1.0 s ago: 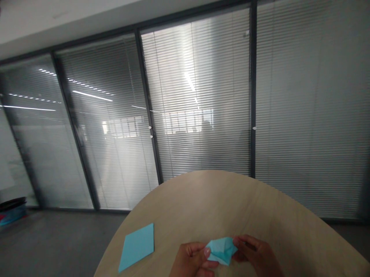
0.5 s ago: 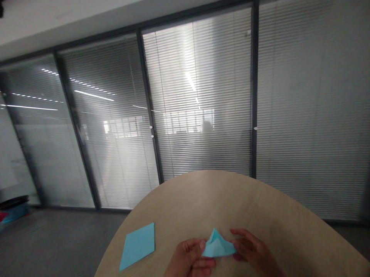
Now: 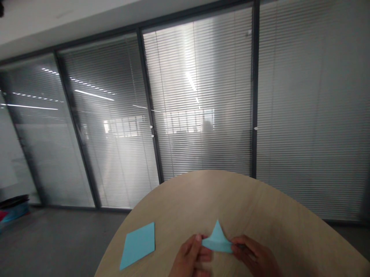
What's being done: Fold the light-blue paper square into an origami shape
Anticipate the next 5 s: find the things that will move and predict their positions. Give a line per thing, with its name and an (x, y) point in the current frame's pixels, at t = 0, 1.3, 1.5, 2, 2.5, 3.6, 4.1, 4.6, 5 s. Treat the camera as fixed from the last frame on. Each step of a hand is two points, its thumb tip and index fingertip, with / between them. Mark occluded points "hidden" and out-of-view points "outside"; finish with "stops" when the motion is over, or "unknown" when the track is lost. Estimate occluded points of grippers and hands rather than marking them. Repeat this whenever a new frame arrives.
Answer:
light-blue folded origami paper: (217, 239) (219, 248) (223, 243) (222, 247) (220, 246) (217, 241) (217, 230) (213, 238) (220, 249)
left hand: (202, 234)/(208, 241) (206, 242)/(207, 237) (214, 259)/(209, 232) (209, 246)/(209, 245) (207, 243)/(207, 245) (199, 235)/(199, 226) (198, 233)/(195, 221) (206, 242)/(202, 221) (209, 251)/(212, 229)
right hand: (231, 245)/(230, 250) (236, 247)/(230, 246) (238, 241)/(233, 240) (237, 242)/(234, 245) (237, 246)/(235, 250) (240, 241)/(242, 242) (241, 246)/(237, 243) (240, 250)/(231, 240) (237, 250)/(229, 245)

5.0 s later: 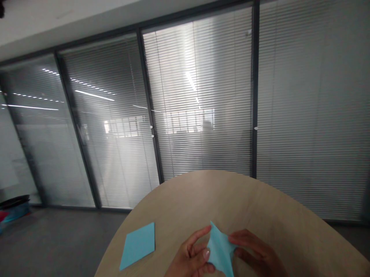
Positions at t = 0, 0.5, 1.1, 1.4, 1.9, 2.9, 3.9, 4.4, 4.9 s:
light-blue folded origami paper: (220, 249) (224, 241) (222, 243) (221, 243) (220, 242) (221, 253) (223, 256) (223, 256) (223, 252)
left hand: (209, 251)/(212, 229) (211, 253)/(210, 239) (204, 244)/(204, 244) (201, 241)/(203, 242) (200, 239)/(202, 242) (212, 255)/(210, 248) (212, 259)/(209, 235) (212, 254)/(208, 237) (208, 247)/(201, 229)
right hand: (237, 250)/(229, 245) (242, 243)/(237, 240) (241, 245)/(238, 246) (242, 244)/(238, 246) (241, 242)/(238, 247) (231, 258)/(231, 246) unknown

